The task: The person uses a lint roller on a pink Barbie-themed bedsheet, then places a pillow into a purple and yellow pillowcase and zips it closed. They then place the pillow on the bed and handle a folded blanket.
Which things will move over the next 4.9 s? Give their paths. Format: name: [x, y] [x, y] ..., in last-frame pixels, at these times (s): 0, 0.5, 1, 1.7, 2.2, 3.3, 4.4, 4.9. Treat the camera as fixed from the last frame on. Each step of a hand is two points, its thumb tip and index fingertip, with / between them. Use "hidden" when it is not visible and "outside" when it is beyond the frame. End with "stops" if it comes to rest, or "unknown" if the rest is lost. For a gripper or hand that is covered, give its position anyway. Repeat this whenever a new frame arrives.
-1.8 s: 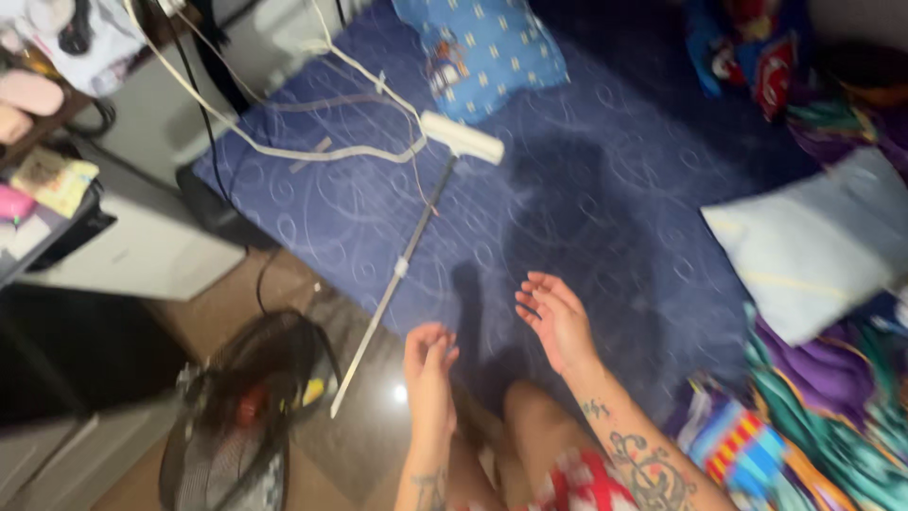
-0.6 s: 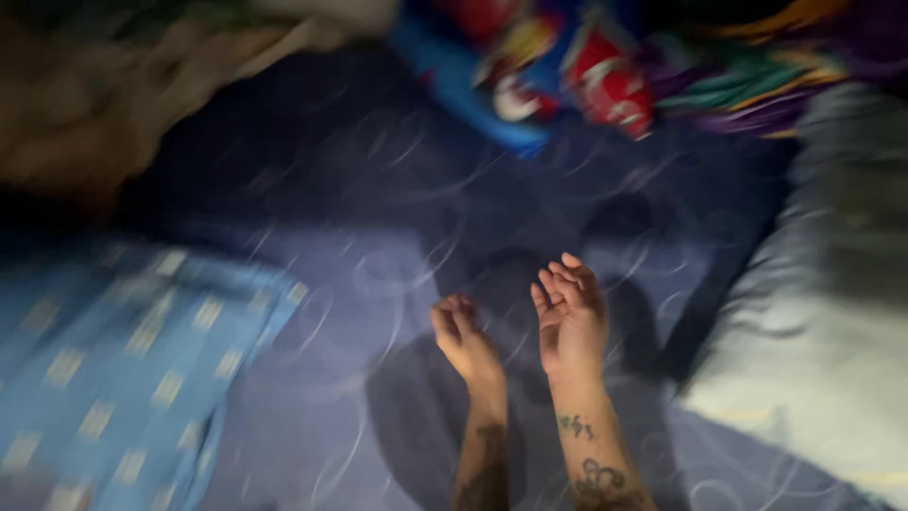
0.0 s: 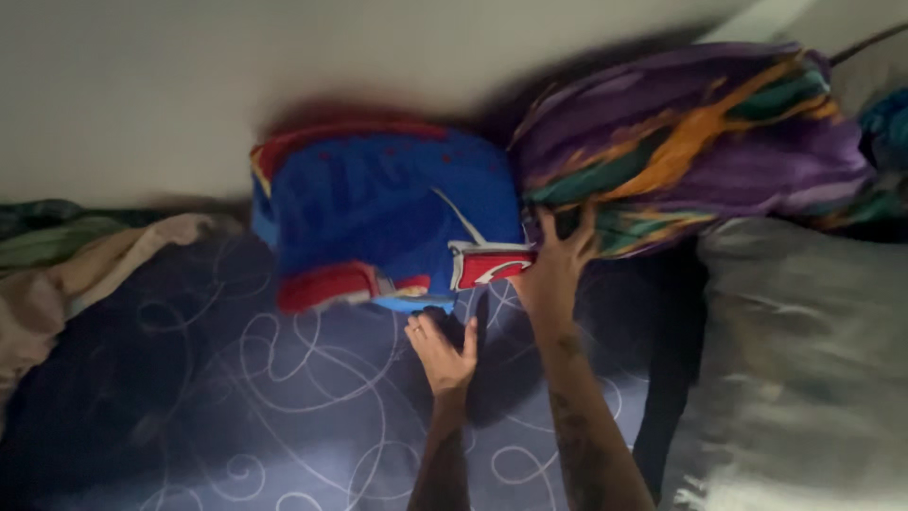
blue and red Cars pillowcase: [390, 213] [380, 177] [273, 252] [300, 288] [368, 258] outside outside [310, 502]
purple, teal and orange patterned pillow: [681, 149] [654, 46] [431, 17] [428, 157] [484, 150] [415, 280] stops
left hand: [472, 326]/[428, 317] [490, 265]/[491, 255] [531, 339]/[486, 316] [465, 331]/[453, 329] [454, 408]/[449, 405] [604, 407]/[585, 392] [374, 441]/[371, 449] outside
right hand: [490, 259]/[546, 209] [514, 250]/[529, 218] [475, 292]/[473, 265] [456, 277]/[469, 250] [514, 270]/[523, 249] [623, 390]/[614, 378] [493, 372]/[507, 362] [475, 413]/[473, 387]

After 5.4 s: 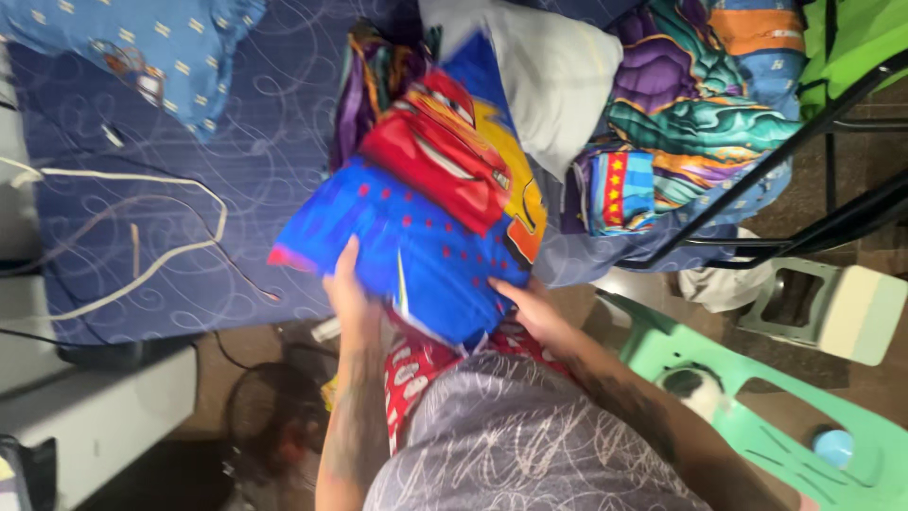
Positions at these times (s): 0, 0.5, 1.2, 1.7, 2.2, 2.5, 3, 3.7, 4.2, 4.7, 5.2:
blue and red Cars pillowcase: [426, 206] [462, 219] [484, 270] [481, 292] [472, 250] [486, 250] [529, 267] [532, 274] [531, 272] [520, 258] [534, 257]
left hand: [353, 245]/[346, 230] [461, 271]/[441, 258] [482, 277]/[478, 273] [519, 321]/[479, 317] [464, 284]/[446, 274] [516, 281]/[496, 267] [435, 287]/[433, 277] [476, 313]/[474, 304] [485, 336]/[484, 340] [461, 320]/[449, 316] [473, 321]/[469, 301]
right hand: [495, 281]/[496, 262] [520, 267]/[558, 234] [556, 322]/[550, 309] [547, 304]/[540, 302] [526, 302]/[520, 292] [504, 222]/[518, 234] [525, 262]/[532, 258] [516, 314]/[516, 306] [472, 323]/[468, 319] [474, 307]/[464, 309] [479, 311]/[484, 298]

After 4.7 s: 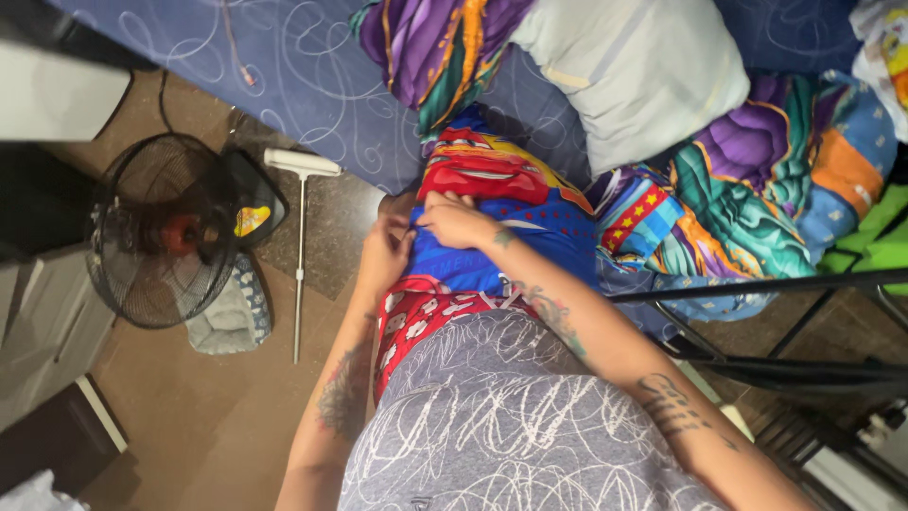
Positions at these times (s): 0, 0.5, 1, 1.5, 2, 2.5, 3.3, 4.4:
blue and red Cars pillowcase: [499, 213] [514, 219] [533, 204] [529, 199] [518, 216] [507, 214] [519, 240] [489, 158]
small white inner pillow: hidden hidden hidden hidden hidden hidden [500, 198] [541, 151]
left hand: [412, 236]/[403, 225] [422, 246]/[429, 224] [485, 242]/[483, 236] [487, 235]/[481, 231] [451, 230]/[445, 224] [427, 223]/[437, 213] [474, 219]/[457, 234] [474, 256]/[488, 246]
right hand: [431, 233]/[419, 230] [434, 236]/[445, 227] [499, 244]/[498, 239] [497, 234]/[493, 225] [591, 241]/[588, 245] [542, 243]/[552, 240] [523, 210]/[532, 191] [491, 212]/[530, 210]

